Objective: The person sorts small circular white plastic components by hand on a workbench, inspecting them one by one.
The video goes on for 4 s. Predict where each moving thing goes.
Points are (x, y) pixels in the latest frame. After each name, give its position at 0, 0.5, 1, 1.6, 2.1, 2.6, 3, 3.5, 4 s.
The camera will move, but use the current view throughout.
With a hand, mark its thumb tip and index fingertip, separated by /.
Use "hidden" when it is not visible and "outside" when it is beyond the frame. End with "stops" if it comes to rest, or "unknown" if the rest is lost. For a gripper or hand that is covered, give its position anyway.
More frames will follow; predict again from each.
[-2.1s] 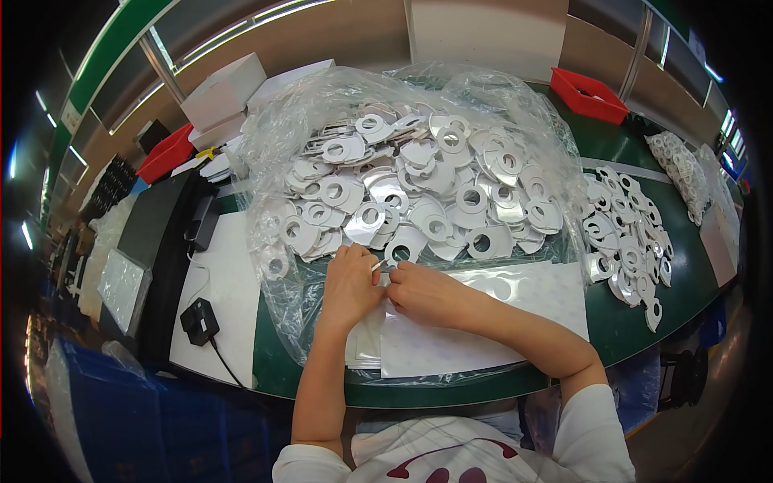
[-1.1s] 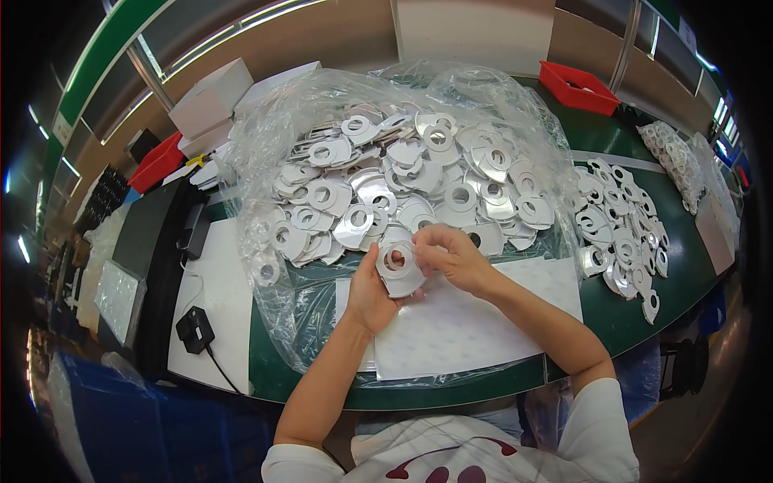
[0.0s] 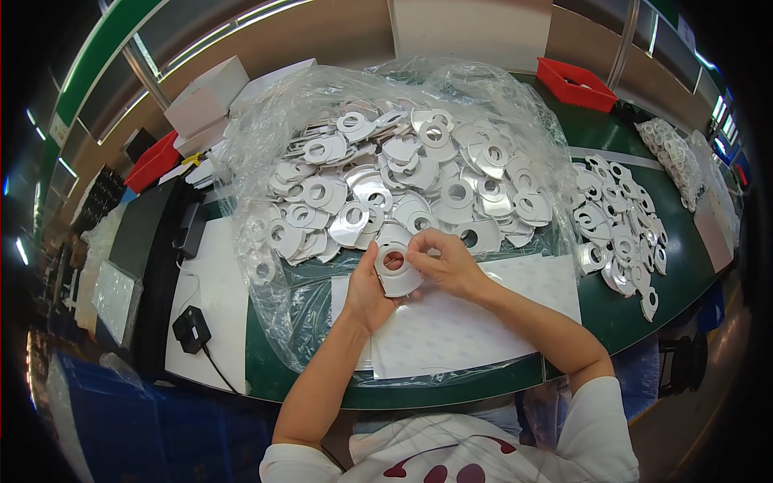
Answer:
white plastic plate with round hole: (397, 269) (399, 269) (398, 269) (402, 273) (409, 282) (409, 286) hidden hidden hidden
empty glossy backing sheet: (473, 319) (473, 319) (473, 319) (473, 319) (473, 319) (473, 319) (473, 319) (503, 345) (609, 343)
stack of white ring sticker sheets: (338, 296) (338, 296) (338, 296) (338, 296) (338, 296) (338, 296) (338, 296) (338, 296) (536, 404)
left hand: (372, 243)/(406, 245) (373, 243)/(407, 245) (373, 243)/(406, 243) (366, 242)/(420, 255) (369, 243)/(419, 261) (376, 240)/(429, 265) (329, 246)/(366, 244) (337, 288)/(361, 284) (544, 429)/(564, 403)
right hand: (407, 255)/(411, 256) (408, 256)/(412, 257) (409, 260)/(413, 256) (416, 252)/(414, 255) (409, 273)/(434, 259) (426, 260)/(436, 259) (650, 233)/(656, 249) (611, 391)/(612, 388) (657, 422)/(654, 416)

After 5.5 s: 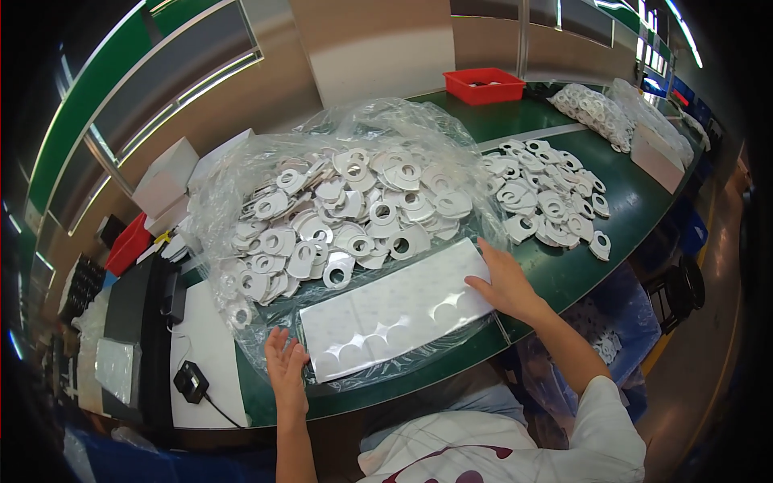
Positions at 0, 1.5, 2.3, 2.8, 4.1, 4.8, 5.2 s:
stack of white ring sticker sheets: (396, 312) (386, 325) stops
large heap of white plastic plates: (344, 217) (344, 217) (320, 191) (328, 203) (330, 205) (342, 202) (340, 203)
left hand: (299, 346)/(276, 328) (266, 312)/(253, 298) (251, 153)/(247, 164) (275, 177)/(270, 174) (303, 215)/(304, 203) (376, 226)/(382, 210) (349, 212)/(349, 202)
right hand: (472, 280)/(479, 241) (434, 241)/(438, 216) (334, 121)/(359, 125) (304, 149)/(320, 135) (335, 165)/(352, 146) (434, 179)/(442, 170) (414, 183)/(419, 180)

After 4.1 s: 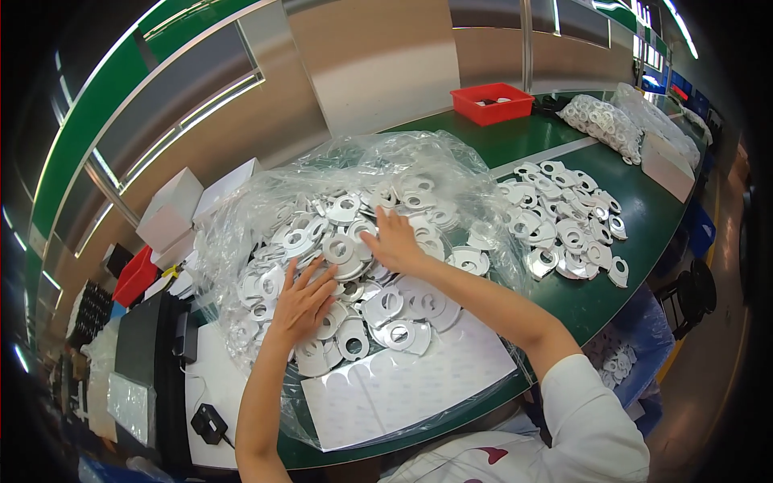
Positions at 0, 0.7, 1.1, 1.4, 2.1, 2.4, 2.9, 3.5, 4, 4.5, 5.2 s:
white plastic plate with round hole: hidden hidden hidden (419, 247) (427, 311) (425, 308) (420, 309) stops
left hand: (332, 300)/(331, 286) (411, 306)/(418, 288) (381, 290)/(381, 278) (416, 303)/(404, 277) (404, 299)/(436, 298) (402, 297)/(436, 295) (396, 297)/(431, 296) (393, 297)/(428, 295) (388, 298)/(423, 301) unknown
right hand: (363, 234)/(380, 207) (472, 245)/(480, 233) (451, 252)/(457, 248) (437, 254)/(436, 249) (472, 308)/(473, 299) (471, 308)/(470, 296) (463, 304)/(467, 298) (460, 281)/(463, 281) (422, 299)/(426, 303) stops

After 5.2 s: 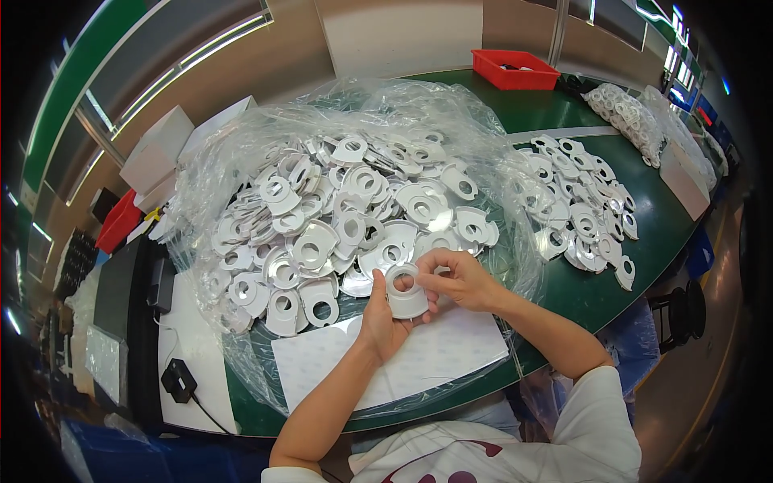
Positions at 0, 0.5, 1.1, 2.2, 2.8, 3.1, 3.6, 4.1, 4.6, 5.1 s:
white plastic plate with round hole: (406, 292) (405, 293) (407, 292) (423, 305) (424, 302) (557, 161) hidden hidden hidden hidden
white plastic plate with round hole: hidden hidden hidden hidden hidden hidden (430, 275) (405, 258) (423, 280) (419, 281)
left hand: (373, 268)/(422, 280) (373, 269)/(420, 279) (373, 270)/(419, 279) (379, 272)/(441, 290) (383, 266)/(442, 293) (423, 278)/(433, 263) (437, 300)/(430, 272) (407, 274)/(405, 266) (413, 271)/(425, 270) (385, 265)/(421, 268)
right hand: (419, 277)/(423, 283) (418, 277)/(423, 284) (420, 279)/(423, 283) (416, 291)/(442, 278) (441, 273)/(447, 270) (579, 163)/(577, 160) (495, 309)/(491, 296) (487, 316)/(484, 300) (485, 316)/(483, 300) (492, 322)/(494, 314)

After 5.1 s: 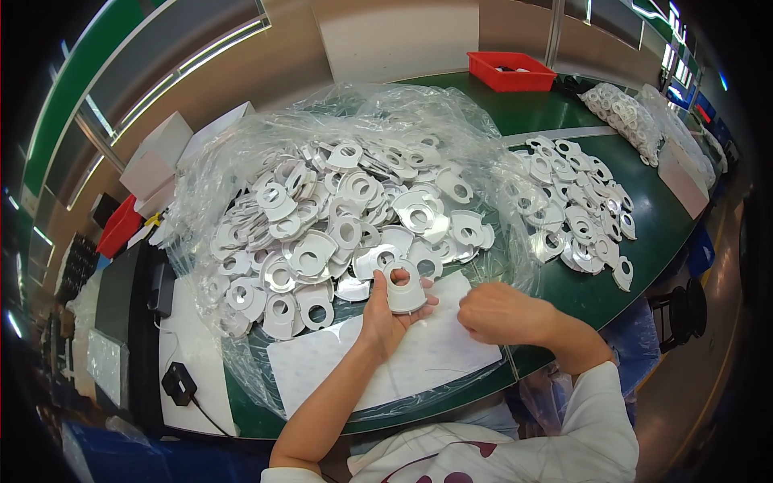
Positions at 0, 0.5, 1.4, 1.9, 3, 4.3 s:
white plastic plate with round hole: (405, 286) (402, 291) (402, 290) (402, 291) (457, 238) hidden
left hand: (372, 272)/(407, 274) (369, 274)/(412, 276) (370, 273)/(410, 277) (369, 274)/(413, 279) (381, 276)/(421, 272) (351, 270)/(366, 264)
right hand: (478, 326)/(479, 319) (418, 279)/(420, 279) (413, 280)/(415, 283) (417, 276)/(417, 264) (479, 218)/(475, 213) (479, 336)/(478, 323)

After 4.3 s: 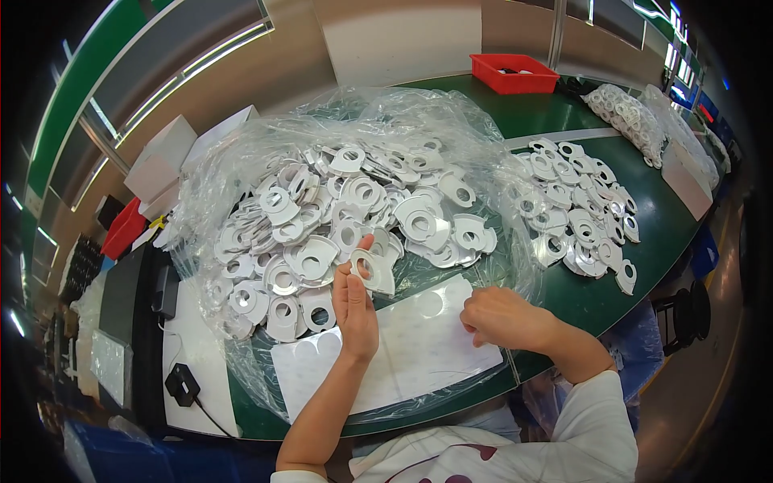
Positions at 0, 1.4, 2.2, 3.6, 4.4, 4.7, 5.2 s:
white plastic plate with round hole: (372, 272) (402, 296) (397, 296) (401, 298) (411, 309) (430, 278) hidden
left hand: (352, 274)/(367, 268) (371, 278)/(406, 278) (365, 279)/(404, 281) (368, 278)/(405, 283) (367, 280)/(425, 296) (382, 279)/(424, 280) (388, 301)/(387, 267)
right hand: (480, 341)/(480, 328) (482, 345)/(482, 337) (409, 289)/(411, 289) (416, 280)/(418, 267) (414, 307)/(434, 289) (445, 259)/(447, 256) (550, 178)/(550, 169)

